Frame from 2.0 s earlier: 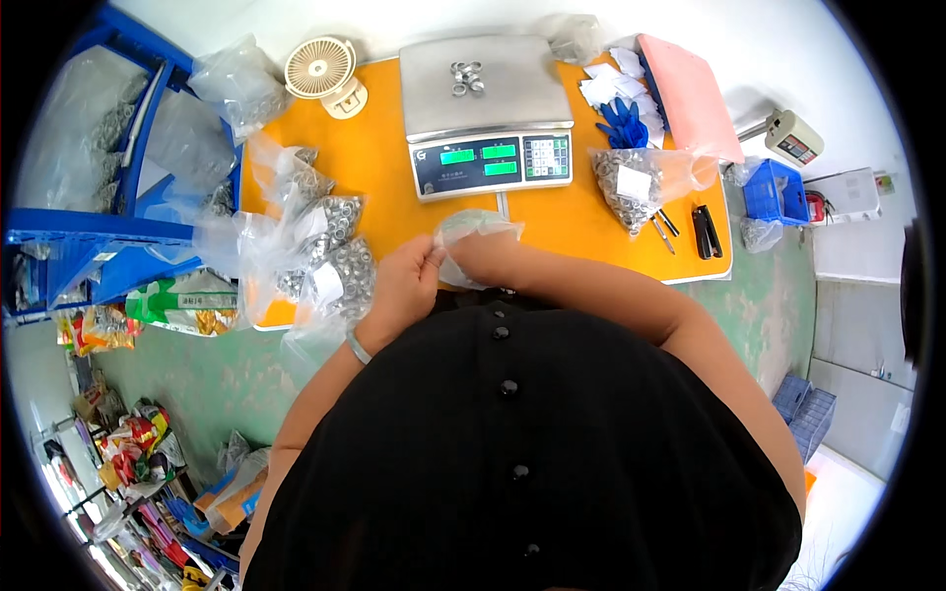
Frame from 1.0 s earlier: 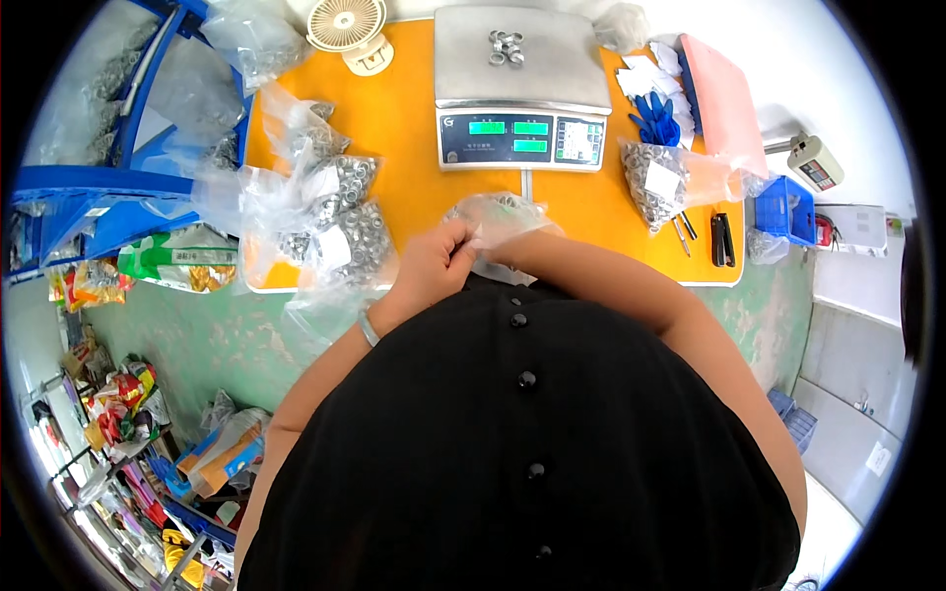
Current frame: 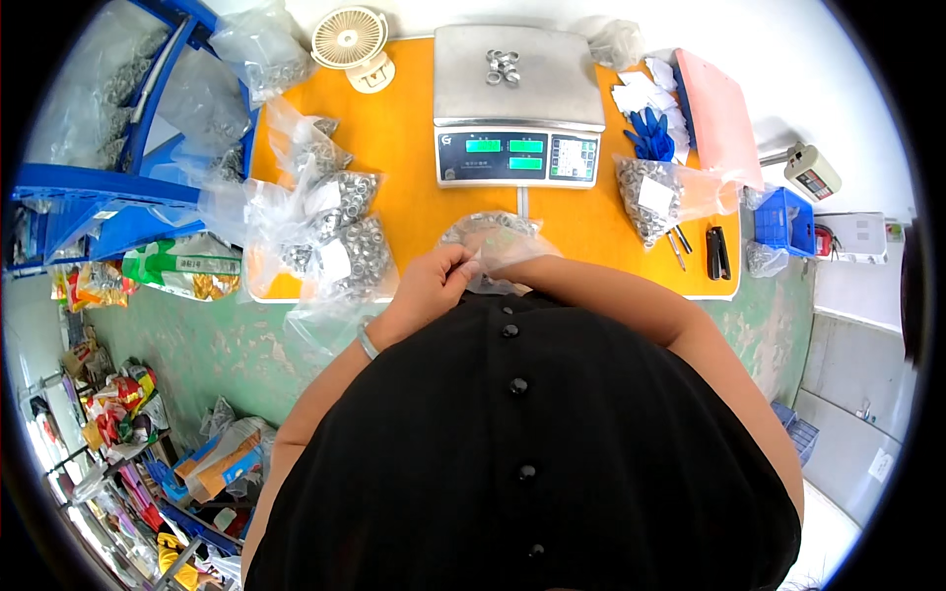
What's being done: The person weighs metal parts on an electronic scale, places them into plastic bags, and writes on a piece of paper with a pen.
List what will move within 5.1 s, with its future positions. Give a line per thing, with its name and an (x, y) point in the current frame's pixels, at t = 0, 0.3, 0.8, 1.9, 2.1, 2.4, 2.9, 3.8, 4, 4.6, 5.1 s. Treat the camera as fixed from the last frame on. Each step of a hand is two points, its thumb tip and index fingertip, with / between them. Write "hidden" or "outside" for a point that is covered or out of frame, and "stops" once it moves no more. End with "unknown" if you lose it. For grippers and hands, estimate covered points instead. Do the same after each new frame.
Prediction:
clear plastic bag of metal rings: (492, 244) (497, 244) (497, 238) (502, 235) (503, 236) (503, 239) (520, 241) (567, 50) (559, 16) (546, 34) (539, 47)
small white paper slip: hidden hidden hidden hidden hidden hidden hidden (618, 64) (597, 21) (577, 35) (565, 51)
left hand: (475, 266)/(471, 268) (478, 263)/(473, 266) (474, 256)/(467, 258) (470, 266)/(464, 270) (470, 266)/(464, 270) (471, 267)/(464, 267) (487, 272)/(492, 239) outside outside outside (501, 10)/outside
right hand: (472, 261)/(471, 257) (482, 270)/(479, 256) (511, 280)/(506, 265) (550, 86)/(530, 77) (564, 84)/(545, 69) (602, 118)/(591, 107) (585, 234)/(578, 214) (576, 69)/(561, 53) (575, 32)/(564, 22) (561, 39)/(553, 29) (544, 60)/(548, 34)

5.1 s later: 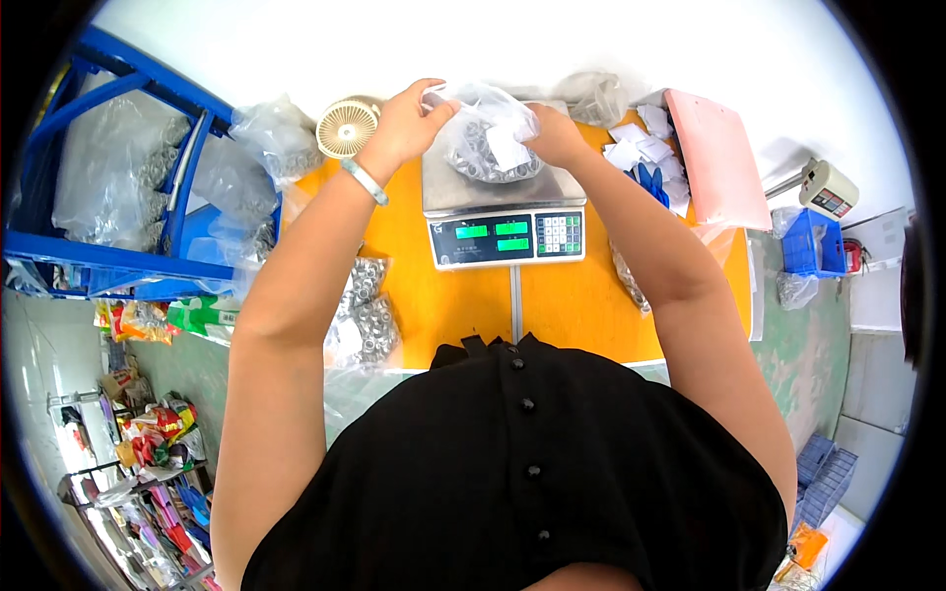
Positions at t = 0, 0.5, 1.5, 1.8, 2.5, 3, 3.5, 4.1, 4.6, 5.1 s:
clear plastic bag of metal rings: (491, 140) (489, 145) (486, 152) (486, 152) (486, 152) (483, 150) (480, 153) (492, 158) (461, 189) (461, 189)
small white paper slip: (507, 146) (498, 157) (498, 170) (498, 170) (498, 170) hidden hidden (496, 180) (498, 270) (544, 338)
left hand: (454, 106)/(441, 87) (456, 153)/(413, 95) (410, 197)/(374, 140) (431, 168)/(395, 114) (425, 169)/(387, 125) (369, 269)/(359, 244) (377, 304)/(372, 284) (393, 312)/(388, 292) (469, 307)/(481, 288) (520, 322)/(525, 324)
right hand: (517, 139)/(519, 109) (528, 166)/(539, 111) (591, 267)/(606, 227) (591, 296)/(603, 266) (488, 137)/(485, 135) (490, 155)/(488, 150) (489, 153)/(477, 148) (500, 154)/(494, 144) (547, 220)/(537, 201) (605, 335)/(609, 329)

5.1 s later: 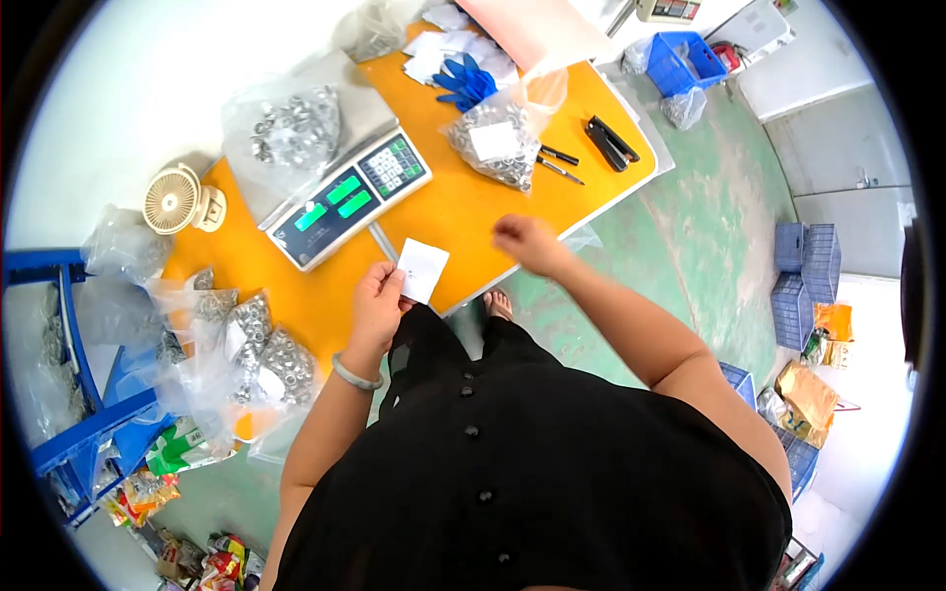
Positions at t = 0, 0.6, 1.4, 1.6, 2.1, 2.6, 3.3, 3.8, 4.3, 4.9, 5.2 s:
clear plastic bag of metal rings: (293, 130) (293, 130) (293, 130) (293, 130) (293, 130) (293, 130) (293, 130) (293, 130) (294, 133) (283, 131) (317, 172)
small white paper slip: (420, 270) (466, 260) (463, 243) (463, 241) (463, 241) (463, 240) (465, 244) (390, 181) hidden hidden hidden
black and silver pen: (560, 170) (576, 176) (512, 243) (511, 243) (509, 243) (514, 238) (533, 230) (568, 172) (566, 184) stops
left hand: (400, 270)/(408, 270) (446, 261)/(445, 252) (453, 245)/(444, 236) (454, 246)/(447, 238) (454, 245)/(444, 234) (453, 244)/(443, 234) (453, 245)/(444, 235) (365, 200)/(359, 195) (229, 134)/(226, 135) (202, 95)/(213, 83) (226, 69)/(244, 56)
right hand: (499, 235)/(501, 228) (590, 188)/(592, 185) (478, 249)/(490, 246) (478, 250)/(491, 248) (478, 248)/(494, 246) (482, 247)/(498, 246) (502, 233)/(503, 225) (584, 196)/(592, 197) (584, 207)/(592, 199) (563, 237)/(564, 221) (559, 251)/(558, 234)

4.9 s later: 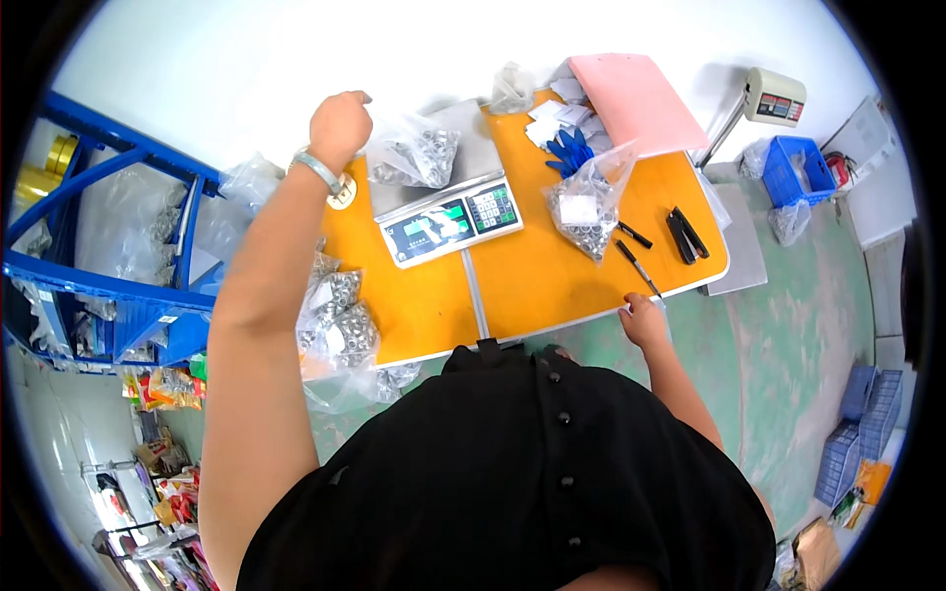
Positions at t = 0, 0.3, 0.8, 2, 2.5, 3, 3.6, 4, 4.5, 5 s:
clear plastic bag of metal rings: (414, 154) (428, 191) (611, 268) (667, 208) (540, 298) (456, 300) (432, 284) (442, 283) (434, 269) (434, 269)
left hand: (358, 108)/(368, 101) (376, 103)/(390, 96) (641, 198)/(650, 180) (365, 318)/(367, 312) (467, 298)/(470, 270) (427, 312)/(420, 290) (401, 276)/(405, 280) (391, 280)/(399, 294) (392, 287)/(376, 267) (396, 288)/(380, 267)
right hand: (622, 312)/(628, 299) (612, 323)/(618, 308) (616, 266)/(628, 219) (687, 190)/(688, 180) (549, 269)/(547, 268) (476, 294)/(475, 292) (466, 255)/(425, 257) (444, 225)/(439, 213) (410, 194)/(394, 160) (412, 181)/(409, 173)

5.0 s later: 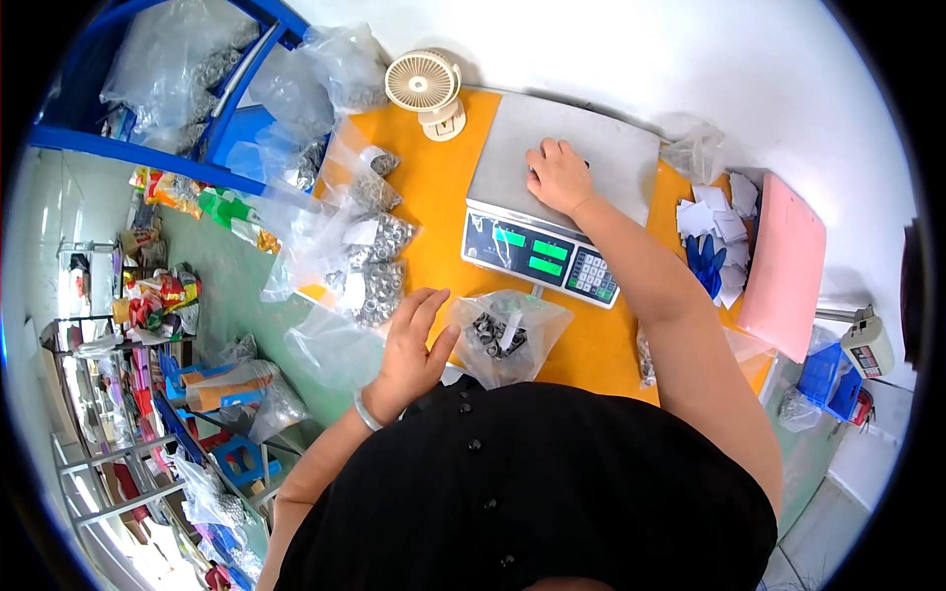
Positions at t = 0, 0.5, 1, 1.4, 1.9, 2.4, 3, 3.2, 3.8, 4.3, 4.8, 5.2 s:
clear plastic bag of metal rings: (503, 335) (503, 335) (503, 335) (503, 338) (497, 342) (500, 329) (499, 340) (501, 340) (500, 339) (513, 363) (677, 494) (723, 413)
small white paper slip: (510, 331) (510, 331) (510, 331) (510, 331) (510, 331) (510, 331) (510, 331) (510, 331) (520, 348) (528, 364) hidden hidden
handful of metal rings: (538, 171) (538, 175) (538, 171) (546, 159) (489, 289) (476, 343) hidden hidden hidden hidden hidden hidden
pair of metal rings: (587, 176) (587, 176) (587, 176) (587, 176) (587, 176) (587, 176) (575, 168) (557, 204) (474, 354) hidden hidden hidden
left hand: (450, 327)/(445, 294) (456, 342)/(457, 308) (457, 371)/(493, 344) (457, 381)/(493, 357) (466, 373)/(473, 364) (457, 382)/(457, 376) (450, 387)/(459, 376) (451, 385)/(456, 376) (455, 374)/(460, 370) (475, 373)/(478, 370) (691, 439)/(708, 438) (540, 306)/(550, 292)
right hand: (532, 173)/(534, 163) (533, 177)/(532, 169) (531, 169)/(532, 163) (537, 155)/(536, 147) (473, 296)/(477, 288) (472, 353)/(462, 333) (574, 175)/(575, 160) (578, 176)/(575, 165) (479, 359)/(479, 349) (541, 384)/(543, 381) (714, 497)/(716, 497) (776, 424)/(776, 420)

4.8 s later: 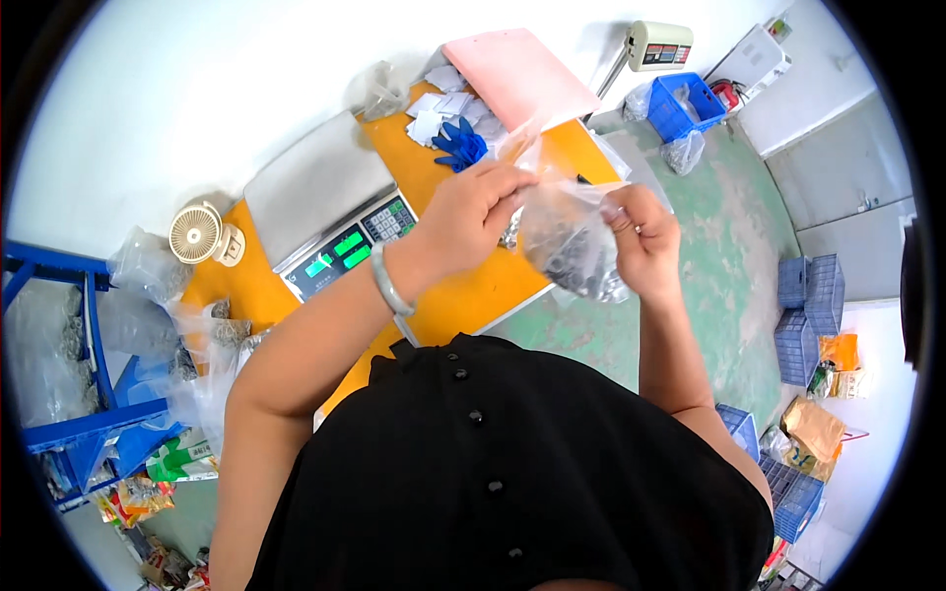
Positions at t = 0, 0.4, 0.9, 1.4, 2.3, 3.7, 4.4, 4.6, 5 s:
clear plastic bag of metal rings: (573, 244) (569, 187) (543, 191) (510, 208) stops
labeled plastic bag of metal parts: (251, 355) (251, 355) (261, 419) (255, 443) (291, 394) (327, 369) stops
left hand: (512, 201)/(523, 186) (349, 267)/(348, 254) (272, 443)/(258, 438) (292, 441)/(303, 445) (316, 388)/(323, 391) (331, 397)/(338, 397) stops
right hand: (609, 211)/(607, 208) (608, 140)/(606, 139) (567, 124)/(579, 102) (312, 443)/(299, 459) (343, 394)/(343, 392) (439, 270)/(424, 240) (446, 257)/(421, 230) (442, 255)/(421, 230) (444, 263)/(421, 235)

